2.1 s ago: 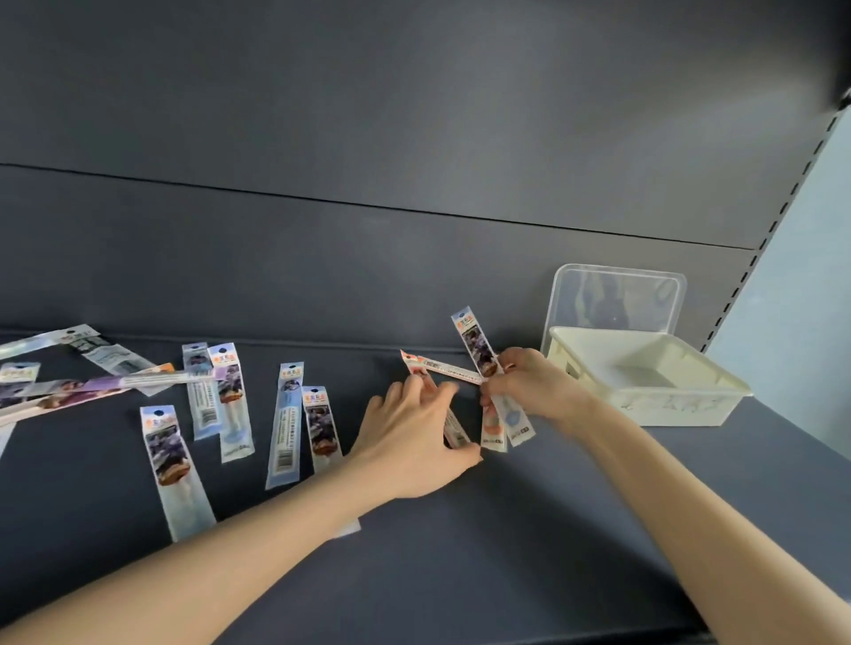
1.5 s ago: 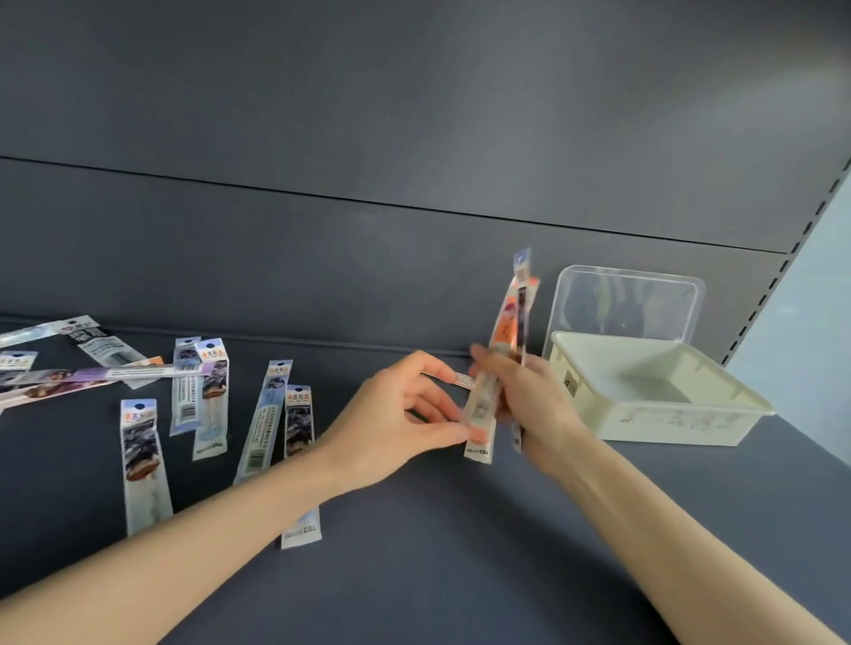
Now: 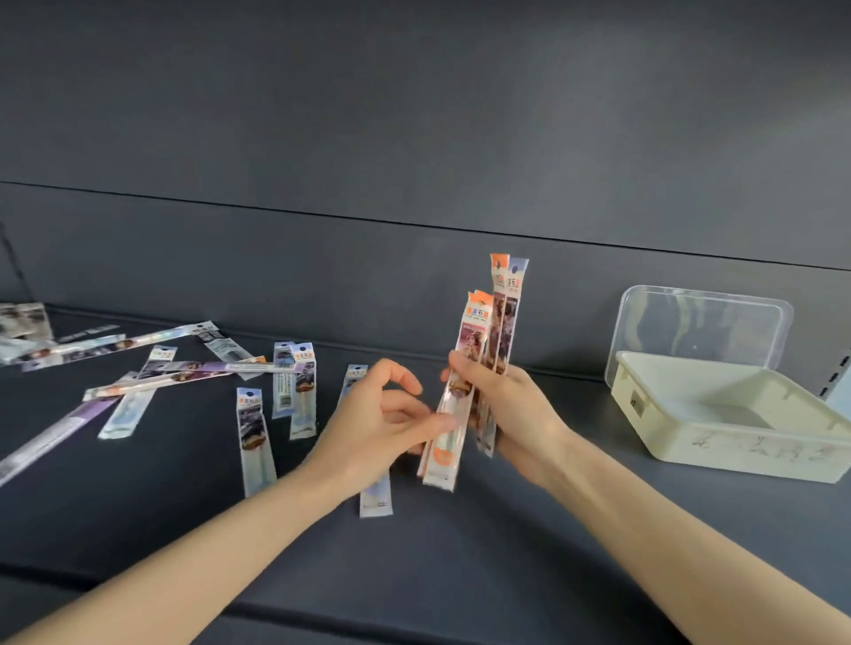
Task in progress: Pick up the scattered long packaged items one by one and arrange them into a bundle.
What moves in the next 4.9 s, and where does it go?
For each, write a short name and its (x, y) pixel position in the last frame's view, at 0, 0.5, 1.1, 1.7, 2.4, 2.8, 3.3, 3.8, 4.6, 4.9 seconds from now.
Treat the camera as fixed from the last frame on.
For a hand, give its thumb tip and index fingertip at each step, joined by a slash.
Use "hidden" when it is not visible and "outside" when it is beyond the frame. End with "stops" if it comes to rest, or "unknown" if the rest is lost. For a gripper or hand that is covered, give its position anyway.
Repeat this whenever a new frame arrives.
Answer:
bundle of long pen refill packets: (481, 370) (407, 350) (404, 355) (378, 343) (343, 359) (330, 362) (349, 358) (362, 359) (368, 350) (295, 338)
orange refill packet: (493, 326) (410, 323) (405, 329) (387, 319) hidden hidden hidden hidden hidden hidden
blue refill packet: (350, 391) (350, 391) (312, 421) (321, 424) hidden hidden hidden hidden hidden hidden
blue refill packet: (375, 485) (375, 485) (300, 431) (304, 369) hidden hidden hidden hidden hidden hidden
blue refill packet: (255, 446) (255, 446) (255, 446) (255, 446) (255, 446) (255, 446) (255, 446) (225, 403) (292, 387) (237, 389)
blue refill packet: (303, 390) (303, 390) (303, 390) (303, 390) (303, 390) (303, 390) (303, 390) (303, 390) (298, 375) (234, 370)
left hand: (453, 421)/(422, 398) (365, 426)/(343, 383) (335, 416)/(345, 384) (333, 374)/(334, 356) (326, 346)/(343, 321) (372, 344)/(355, 346) (249, 437)/(230, 394) (227, 383)/(240, 358) (303, 379)/(316, 363) (237, 383)/(241, 349)
right hand: (449, 356)/(441, 375) (373, 347)/(376, 371) (372, 359)/(368, 383) (330, 349)/(325, 355) (310, 389)/(311, 378) (292, 399)/(296, 389) (312, 358)/(318, 392) (327, 363)/(327, 398) (322, 348)/(318, 357) (246, 340)/(241, 336)

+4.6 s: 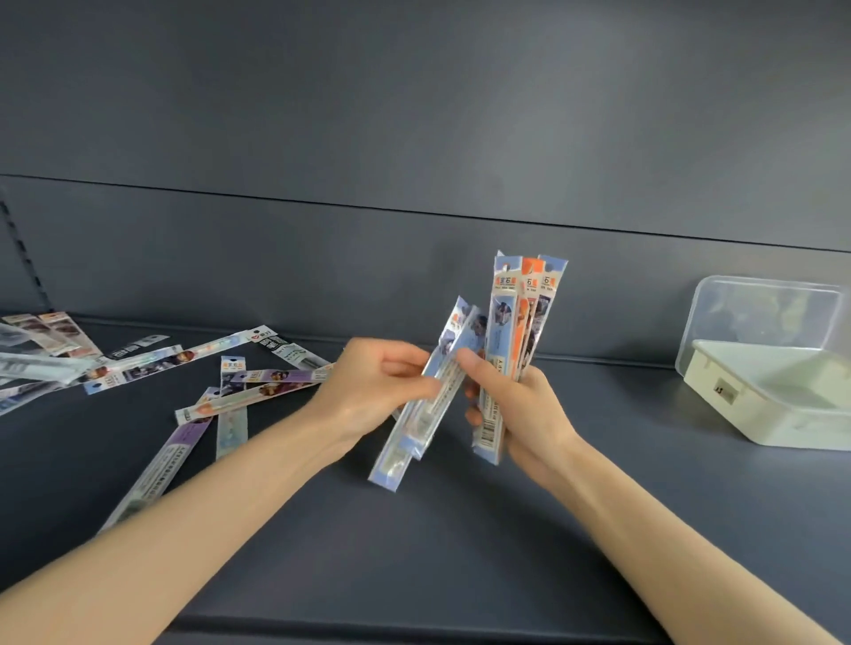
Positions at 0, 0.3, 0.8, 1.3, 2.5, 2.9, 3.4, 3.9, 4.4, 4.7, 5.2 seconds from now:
bundle of long pen refill packets: (509, 356) (435, 347) (284, 353) (276, 352) (432, 321) (481, 305) (465, 287) (417, 318) (383, 337) (352, 353) (440, 322)
blue refill packet: (419, 396) (367, 404) hidden hidden hidden hidden hidden hidden hidden hidden hidden
blue refill packet: (443, 386) (365, 387) hidden hidden hidden hidden hidden hidden hidden hidden hidden
purple refill packet: (279, 376) (279, 376) hidden hidden (339, 298) (378, 340) (334, 310) (395, 307) hidden hidden hidden
orange refill packet: (250, 395) (250, 395) hidden hidden (291, 356) (317, 358) (272, 272) (301, 308) (344, 334) hidden hidden
left hand: (441, 388)/(452, 372) (387, 398)/(388, 362) (290, 295)/(311, 278) (314, 296)/(310, 294) (341, 316)/(339, 316) (342, 369)/(337, 379) (291, 284)/(289, 294) (317, 289)/(345, 292) (375, 326)/(374, 290) (389, 336)/(388, 316) (367, 383)/(377, 362)
right hand: (457, 356)/(453, 365) (386, 352)/(371, 347) (255, 374)/(241, 362) (249, 399)/(241, 392) (374, 328)/(373, 343) (419, 301)/(438, 318) (413, 296)/(415, 313) (373, 329)/(367, 341) (338, 371)/(328, 357) (307, 407)/(309, 393) (397, 333)/(422, 347)

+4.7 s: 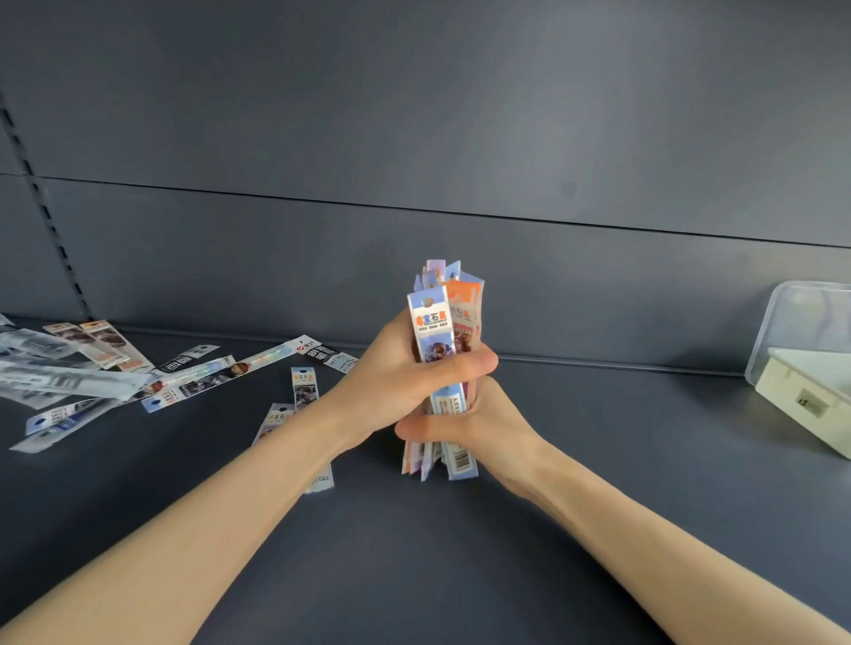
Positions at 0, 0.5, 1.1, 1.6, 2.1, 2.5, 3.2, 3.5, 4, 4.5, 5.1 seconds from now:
bundle of long pen refill packets: (445, 372) (529, 336) (510, 361) (488, 339) (454, 361) (400, 348) (311, 352) (312, 341) (349, 332) (285, 339) (256, 353)
blue refill packet: (455, 402) (455, 402) (473, 412) (460, 316) hidden hidden hidden hidden hidden hidden hidden
blue refill packet: (308, 406) (308, 406) (308, 406) (308, 406) (308, 406) (308, 406) (184, 418) (175, 367) (237, 364) (158, 401) hidden
purple refill packet: (273, 426) (273, 426) (273, 426) (273, 426) (273, 426) (273, 426) (80, 464) (78, 440) (79, 429) (119, 335) (140, 357)
left hand: (491, 355)/(482, 332) (444, 400)/(447, 376) (465, 388)/(465, 396) (482, 325)/(473, 296) (481, 355)/(484, 347) (332, 426)/(293, 374) (226, 441)/(243, 405) (227, 403)/(243, 357) (227, 414)/(229, 409) (233, 301)/(231, 293) (244, 332)/(280, 306)
right hand: (397, 430)/(398, 415) (479, 347)/(510, 363) (459, 390)/(469, 391) (432, 381)/(433, 362) (410, 398)/(401, 385) (356, 359)/(380, 381) (273, 365)/(277, 378) (261, 345)/(266, 352) (299, 332)/(289, 329) (227, 352)/(233, 339) (222, 390)/(226, 374)

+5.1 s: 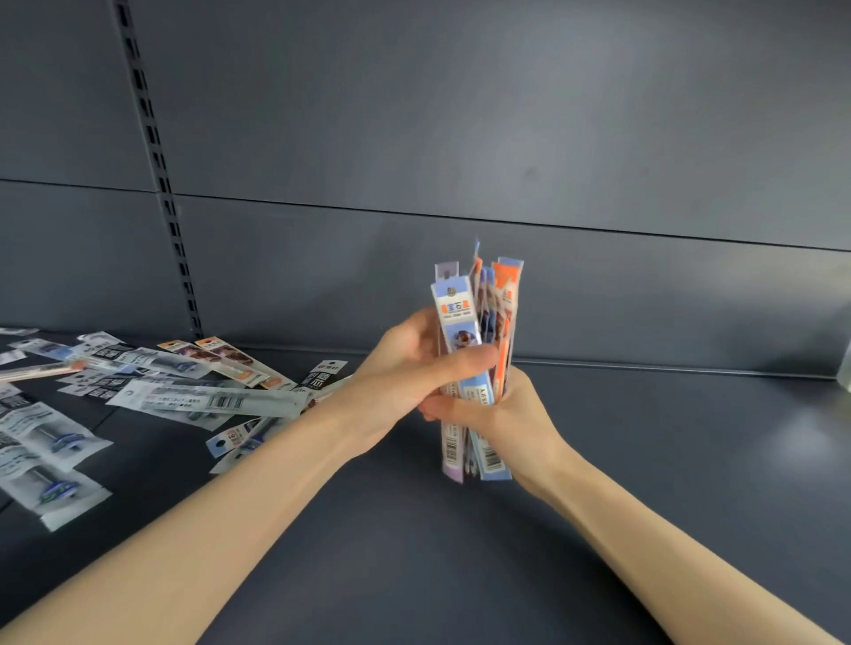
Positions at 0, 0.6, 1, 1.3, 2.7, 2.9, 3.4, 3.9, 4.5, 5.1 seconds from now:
bundle of long pen refill packets: (476, 370) (473, 377) (557, 350) (581, 348) (399, 327) (403, 348) (427, 345) (443, 336) (401, 348) (450, 331)
clear black-label refill packet: hidden hidden (491, 398) (474, 409) (397, 341) (400, 350) hidden hidden hidden hidden
blue refill packet: (370, 389) (370, 389) (370, 389) (370, 389) (362, 399) (374, 393) (385, 372) (352, 280) (358, 337) (362, 372)
blue refill packet: (324, 397) (324, 397) (324, 397) (324, 397) (330, 392) (338, 390) (342, 408) (331, 376) (344, 428) (378, 357)
left hand: (499, 351)/(497, 324) (519, 337)/(509, 331) (497, 402)/(491, 367) (516, 404)/(501, 416) (341, 398)/(342, 377) (352, 400)/(328, 394) (354, 383)/(341, 385) (341, 317)/(345, 304) (335, 375)/(351, 344) (341, 384)/(337, 388)
right hand: (428, 407)/(428, 391) (419, 420)/(440, 420) (514, 364)/(536, 387) (537, 361)/(555, 376) (354, 354)/(364, 344) (359, 378)/(362, 368) (383, 360)/(391, 369) (388, 339)/(388, 340) (341, 365)/(341, 350) (387, 339)/(392, 327)

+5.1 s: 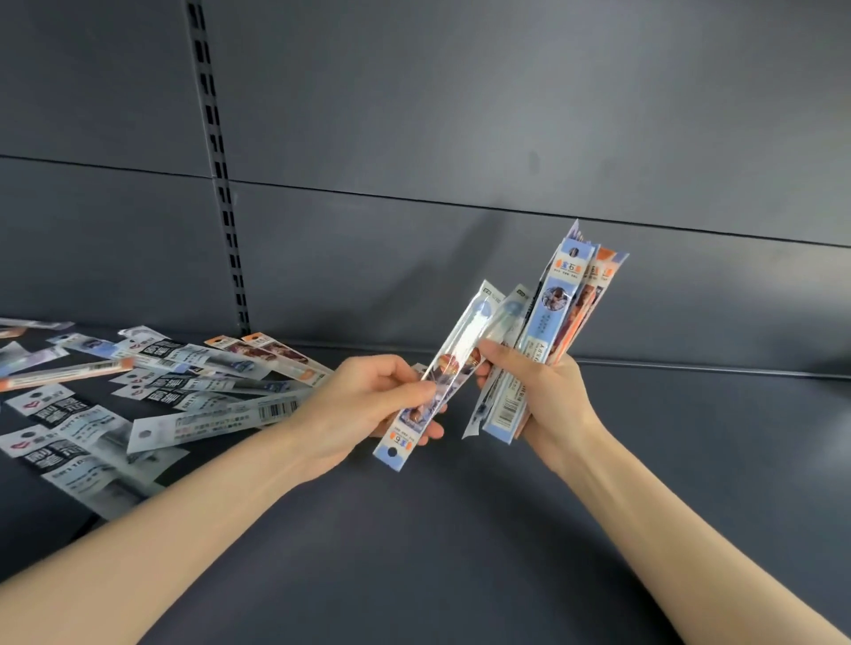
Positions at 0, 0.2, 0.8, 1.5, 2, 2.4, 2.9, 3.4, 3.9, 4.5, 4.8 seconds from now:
bundle of long pen refill packets: (548, 336) (555, 333) (486, 354) (472, 370) (455, 378) (500, 348) (468, 354) (446, 365) (450, 360) (330, 317) (331, 325)
clear black-label refill packet: hidden hidden hidden (456, 405) (425, 381) hidden hidden hidden hidden hidden hidden
blue refill packet: (440, 375) (418, 355) (403, 340) (383, 317) (358, 292) (394, 320) (423, 333) hidden hidden hidden hidden
blue refill packet: (465, 362) (445, 359) (427, 344) (402, 323) (380, 291) (410, 334) (443, 347) hidden hidden hidden hidden
clear barcode refill packet: (219, 420) (219, 420) (219, 420) (219, 420) (219, 420) (219, 420) (219, 420) (219, 420) (229, 407) (241, 392) (230, 326)
left hand: (435, 391)/(429, 395) (402, 367)/(410, 350) (406, 311)/(389, 285) (445, 345)/(440, 359) (434, 334)/(426, 330) (424, 331)/(443, 330) (461, 351)/(456, 312) (501, 365)/(497, 326) (416, 379)/(405, 346) (229, 411)/(219, 381) (210, 338)/(229, 329)
right hand: (479, 344)/(481, 330) (488, 334)/(493, 330) (419, 383)/(441, 384) (425, 390)/(414, 388) (413, 407)/(393, 389) (439, 365)/(448, 370) (425, 405)/(421, 379) (393, 414)/(388, 354) (393, 387)/(394, 391) (285, 341)/(303, 370) (273, 336)/(278, 338)

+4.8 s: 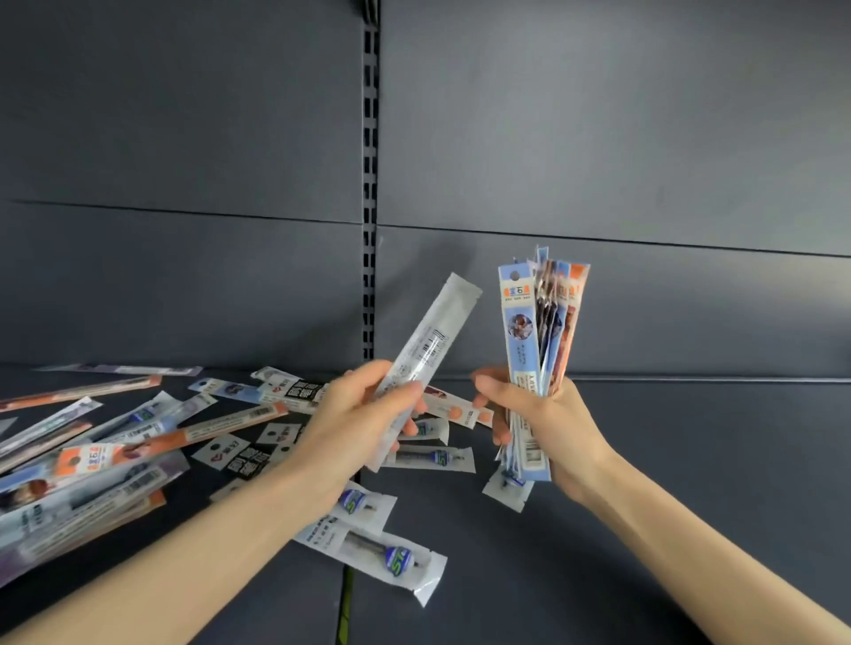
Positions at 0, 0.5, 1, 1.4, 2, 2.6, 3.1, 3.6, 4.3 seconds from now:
bundle of long pen refill packets: (536, 366) (580, 351) (615, 355) (665, 378) (651, 395) (499, 362) (426, 379) (424, 369) (412, 372)
clear barcode refill packet: (423, 370) (464, 393) (593, 367) hidden hidden hidden hidden hidden hidden
clear black-label refill packet: (513, 476) (513, 476) (513, 476) (530, 441) (581, 450) (469, 390) hidden hidden hidden
clear black-label refill packet: (419, 456) (419, 456) (419, 456) (419, 456) (419, 456) (419, 456) (380, 439) (324, 340) hidden
clear black-label refill packet: (415, 430) (415, 430) (415, 430) (415, 430) (415, 430) (393, 437) (381, 427) (353, 328) hidden
left hand: (423, 385)/(433, 374) (443, 416)/(445, 390) (549, 360)/(539, 315) (569, 456)/(526, 434) (656, 482)/(616, 457) (385, 457)/(374, 414) (371, 416)/(377, 408) (368, 327)/(376, 315) (458, 368)/(455, 334)
right hand: (476, 378)/(476, 380) (505, 375)/(514, 372) (557, 401)/(557, 383) (613, 416)/(645, 403) (596, 415)/(586, 408) (454, 407)/(460, 395) (385, 417)/(384, 404) (370, 410)/(367, 386) (367, 435)/(367, 378)

